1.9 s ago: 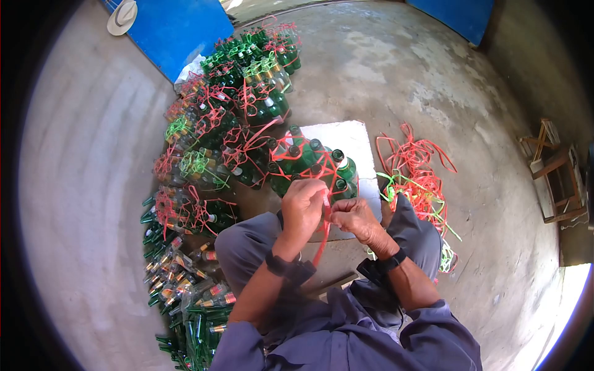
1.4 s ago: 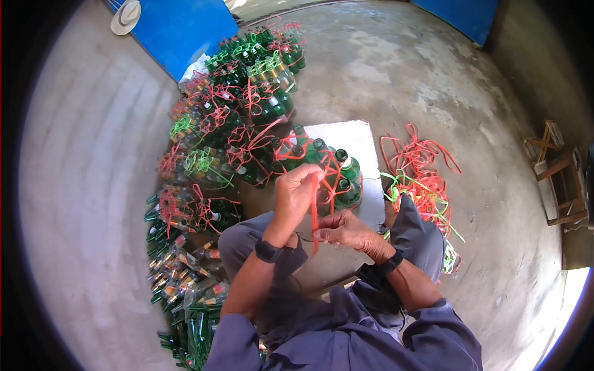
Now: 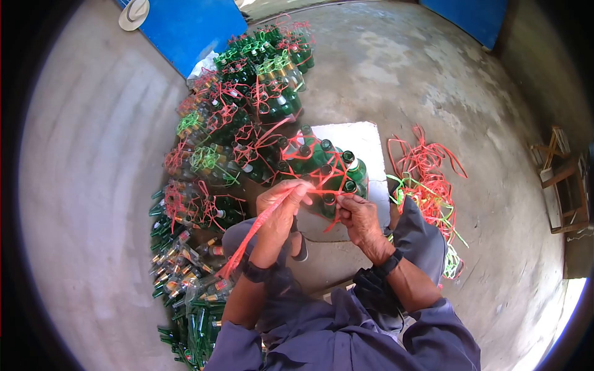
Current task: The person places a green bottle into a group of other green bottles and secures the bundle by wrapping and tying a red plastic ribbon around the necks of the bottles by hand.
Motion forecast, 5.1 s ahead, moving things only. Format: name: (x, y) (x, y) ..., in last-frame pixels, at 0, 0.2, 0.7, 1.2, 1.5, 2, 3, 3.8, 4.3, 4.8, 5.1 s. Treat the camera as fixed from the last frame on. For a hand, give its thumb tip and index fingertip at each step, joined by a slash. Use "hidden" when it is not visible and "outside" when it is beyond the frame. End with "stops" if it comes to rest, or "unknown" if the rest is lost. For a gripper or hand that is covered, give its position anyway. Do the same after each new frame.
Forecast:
red plastic ribbon: (311, 191) (310, 191) (320, 174) (326, 174) (322, 177) (311, 173) (312, 172) (324, 179) (333, 180) (338, 191) (336, 193)
left hand: (301, 186)/(310, 186) (298, 186)/(308, 184) (323, 197)/(322, 188) (338, 203)/(337, 184) (336, 205)/(335, 193) (339, 212)/(332, 203) (337, 210)/(334, 202) (336, 199)/(333, 196) (334, 201)/(335, 199) (332, 202)/(335, 194) (334, 204)/(335, 180)
right hand: (339, 197)/(338, 198) (340, 196)/(338, 197) (340, 196)/(339, 197) (343, 195)/(343, 197) (344, 193)/(345, 198) (345, 201)/(347, 213) (224, 318)/(220, 314) (344, 220)/(337, 223) (342, 207)/(342, 197) (341, 199)/(342, 208) (342, 207)/(345, 216)

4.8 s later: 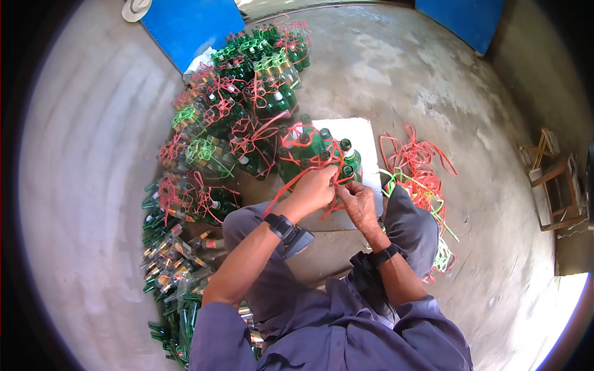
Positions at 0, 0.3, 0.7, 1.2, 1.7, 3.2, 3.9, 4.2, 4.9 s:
red plastic ribbon: (336, 176) (335, 177) (335, 179) (345, 183) (346, 183) (335, 184) stops
left hand: (330, 187)/(333, 179) (332, 188)/(334, 166) (333, 188)/(329, 163) (331, 189)/(325, 162) (330, 189)/(326, 163) (334, 190)/(347, 167) (327, 188)/(338, 168) (326, 189)/(337, 164) (321, 180)/(331, 173)
right hand: (340, 183)/(340, 192) (340, 190)/(343, 199) (349, 189)/(349, 197) (369, 154)/(370, 163) (386, 155)/(391, 162) (336, 184)/(335, 196) (338, 185)/(336, 194) (334, 187)/(334, 192) (339, 187)/(340, 196)

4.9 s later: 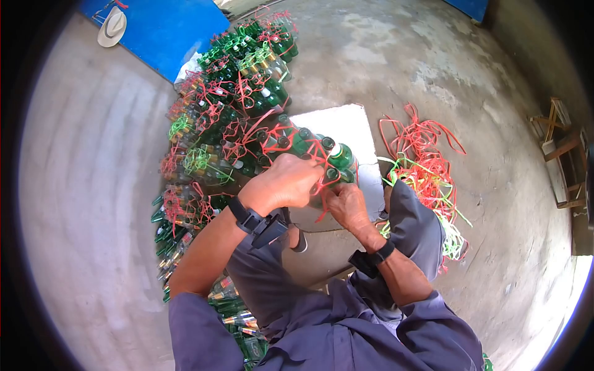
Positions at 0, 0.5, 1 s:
left hand: (301, 188)/(313, 179) (301, 173)/(310, 168) (300, 156)/(307, 149)

